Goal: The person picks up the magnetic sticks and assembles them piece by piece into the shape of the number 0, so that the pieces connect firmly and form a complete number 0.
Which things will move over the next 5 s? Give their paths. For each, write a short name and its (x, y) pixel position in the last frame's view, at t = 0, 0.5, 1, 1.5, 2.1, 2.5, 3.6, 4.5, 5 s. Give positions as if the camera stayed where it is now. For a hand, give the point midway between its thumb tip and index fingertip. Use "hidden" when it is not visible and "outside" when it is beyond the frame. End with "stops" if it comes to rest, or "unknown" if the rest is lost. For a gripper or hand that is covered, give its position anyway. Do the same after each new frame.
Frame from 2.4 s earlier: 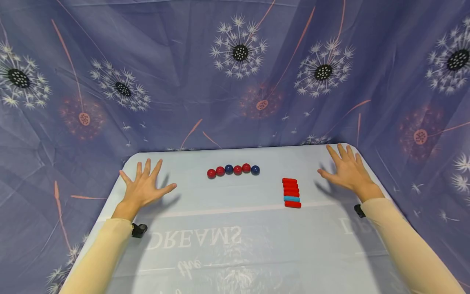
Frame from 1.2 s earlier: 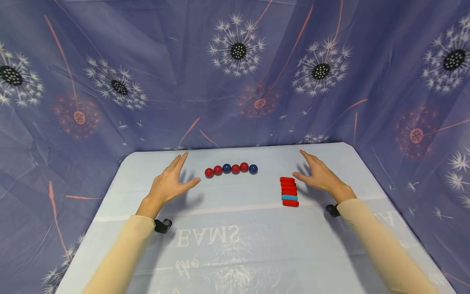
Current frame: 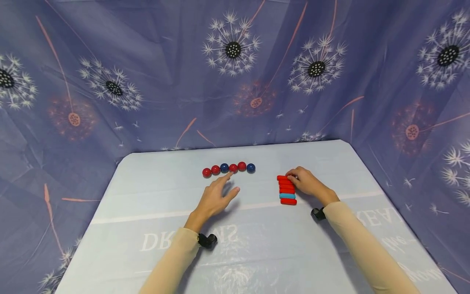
red magnetic stick: (283, 178) (284, 176) (271, 177) (257, 179) (238, 188) stops
left hand: (236, 182) (247, 185) (247, 185) (242, 180) (236, 189) stops
right hand: (289, 179) (289, 178) (275, 179) (260, 180) (242, 189) (242, 189) (253, 167) (251, 168) (251, 177)

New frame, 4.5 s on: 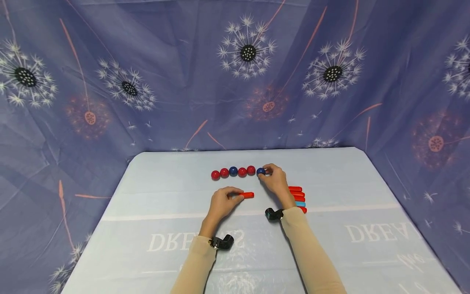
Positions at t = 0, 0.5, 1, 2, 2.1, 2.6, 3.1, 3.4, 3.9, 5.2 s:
blue magnetic ball: (261, 171) (260, 181) (259, 187) (254, 192) stops
left hand: (243, 196) (243, 196) (243, 196) (243, 196) (242, 196) (241, 196) (240, 195) (240, 195) (240, 194) (208, 171)
right hand: (261, 172) (261, 181) (259, 188) (254, 194) stops

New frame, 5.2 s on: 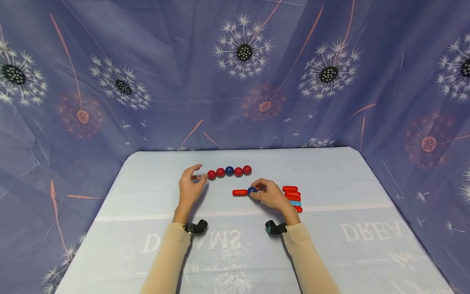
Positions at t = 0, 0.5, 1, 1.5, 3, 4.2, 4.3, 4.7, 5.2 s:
red magnetic ball: (211, 175) (211, 175) (212, 174) (210, 181) (224, 190) (227, 193) stops
left hand: (204, 171) (208, 172) (211, 174) (208, 181) (224, 191) stops

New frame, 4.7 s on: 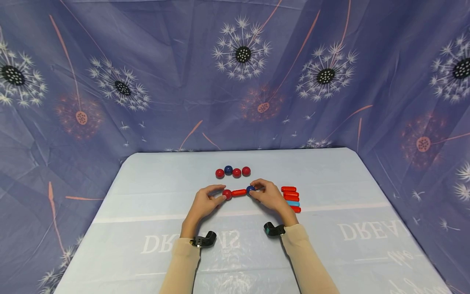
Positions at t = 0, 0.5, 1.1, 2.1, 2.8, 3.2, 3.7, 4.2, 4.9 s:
red magnetic stick: (289, 189) (289, 189) (289, 189) (289, 189) (288, 188) (287, 186) (289, 183) (278, 182) (260, 190)
right hand: (250, 191) (250, 191) (256, 184) (300, 183) (293, 187) (293, 188) (294, 184) (284, 185) (266, 194)

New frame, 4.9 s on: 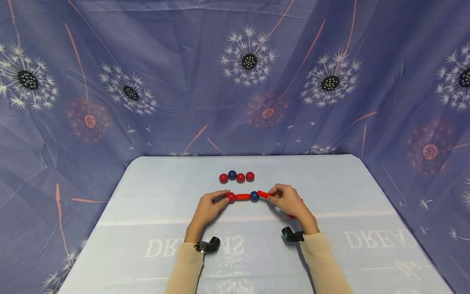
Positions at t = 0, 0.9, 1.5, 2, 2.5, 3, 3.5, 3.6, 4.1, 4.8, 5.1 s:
red magnetic stick: (264, 195) (256, 197) (246, 201) (240, 205) (239, 203) (236, 206) stops
right hand: (270, 199) (261, 202) (251, 207) (245, 209) (243, 207) (238, 212) (235, 212) stops

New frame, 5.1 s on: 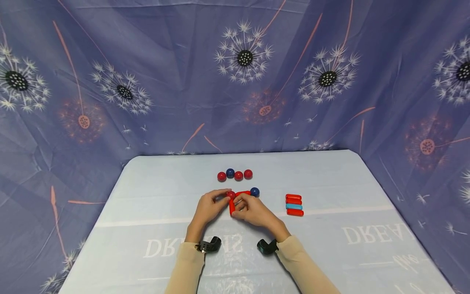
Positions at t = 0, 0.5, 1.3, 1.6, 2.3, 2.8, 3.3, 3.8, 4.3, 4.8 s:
red magnetic ball: (248, 174) (248, 174) (248, 174) (248, 174) (248, 174) (248, 174) (247, 174) (251, 173) (248, 182) (238, 202)
right hand: (232, 211) (244, 204) (280, 190) (273, 187) (259, 178) (252, 176) (248, 175) (251, 174) (249, 183) (238, 204)

